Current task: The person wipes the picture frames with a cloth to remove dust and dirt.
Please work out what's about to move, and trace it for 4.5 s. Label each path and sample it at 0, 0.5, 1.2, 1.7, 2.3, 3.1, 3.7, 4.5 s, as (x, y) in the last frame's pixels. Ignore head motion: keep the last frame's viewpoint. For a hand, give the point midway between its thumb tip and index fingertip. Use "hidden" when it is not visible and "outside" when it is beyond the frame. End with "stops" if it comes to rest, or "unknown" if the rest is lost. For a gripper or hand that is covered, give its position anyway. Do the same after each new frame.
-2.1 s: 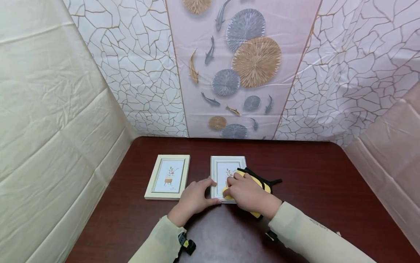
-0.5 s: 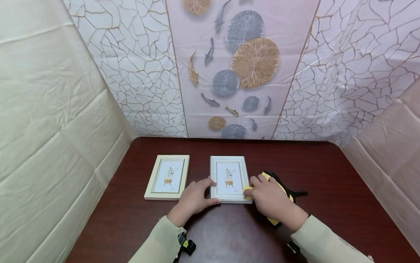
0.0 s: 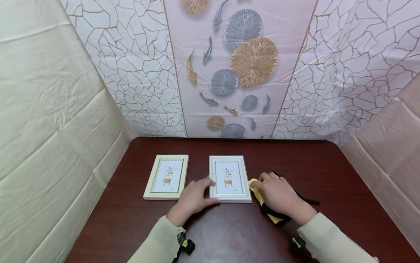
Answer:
yellow cloth with black trim: (272, 200) (271, 198) (268, 218) (246, 232) (219, 230) (224, 231) (224, 231) (220, 230)
left hand: (222, 191) (222, 191) (222, 191) (222, 192) (222, 192) (222, 192) (219, 187) (208, 218)
right hand: (258, 188) (267, 189) (264, 215) (247, 233) (218, 227) (251, 179) stops

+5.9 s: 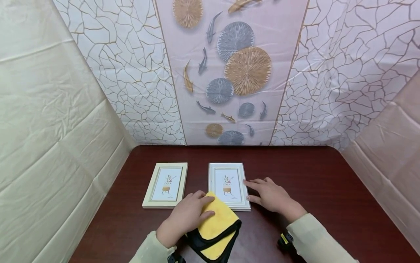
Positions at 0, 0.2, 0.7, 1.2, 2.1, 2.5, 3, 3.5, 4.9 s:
yellow cloth with black trim: (215, 226) (215, 225) (215, 226) (214, 224) (213, 218) (213, 213) (213, 207) (213, 200) (214, 198)
left hand: (219, 205) (218, 203) (216, 200) (215, 198) (216, 192) (216, 188) (217, 182) (217, 176) (218, 174)

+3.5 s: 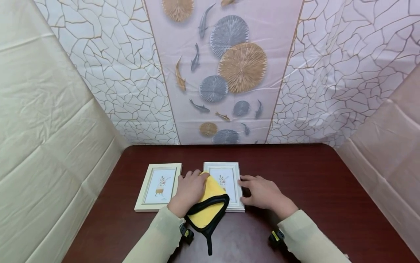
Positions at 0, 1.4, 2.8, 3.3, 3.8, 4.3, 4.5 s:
yellow cloth with black trim: (208, 202) (210, 199) (213, 228) (214, 230) (224, 232) (221, 235) (222, 241)
left hand: (212, 176) (213, 175) (213, 202) (216, 205) (224, 206) (218, 214) (215, 223)

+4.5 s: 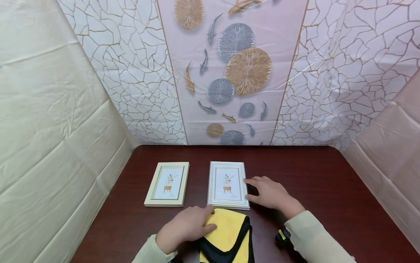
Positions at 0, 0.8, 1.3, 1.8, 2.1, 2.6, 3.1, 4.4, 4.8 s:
white picture frame: (228, 185) (244, 183) (273, 181) (302, 181) (309, 183) stops
left hand: (220, 218) (236, 233) (236, 233) (236, 233) (236, 233) (237, 233) (235, 230) (163, 192) (168, 193)
right hand: (249, 188) (265, 185) (295, 184) (326, 185) (333, 186) (323, 182) (263, 194) (237, 216) (232, 215)

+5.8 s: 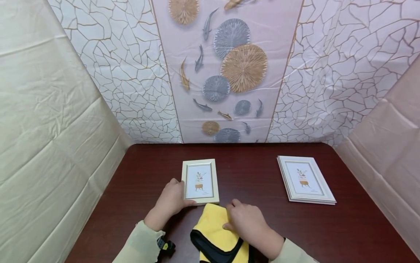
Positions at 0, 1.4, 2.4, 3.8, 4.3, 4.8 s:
yellow cloth with black trim: (220, 232) (234, 223) (230, 214) (232, 189) (231, 182) (231, 177)
right hand: (231, 220) (228, 205) (223, 199) (220, 177) (220, 172) (220, 168)

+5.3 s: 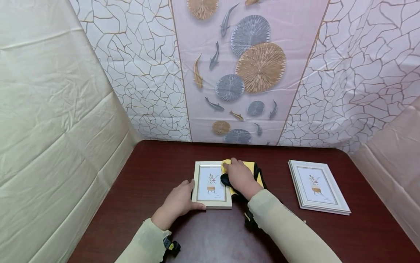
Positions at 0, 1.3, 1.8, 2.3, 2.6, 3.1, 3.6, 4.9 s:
yellow cloth with black trim: (241, 179) (231, 167) (224, 167) (224, 167) (225, 166) (231, 169) (236, 174) (244, 184)
right hand: (230, 167) (214, 165) (207, 165) (207, 165) (207, 168) (214, 168) (220, 169) (228, 175)

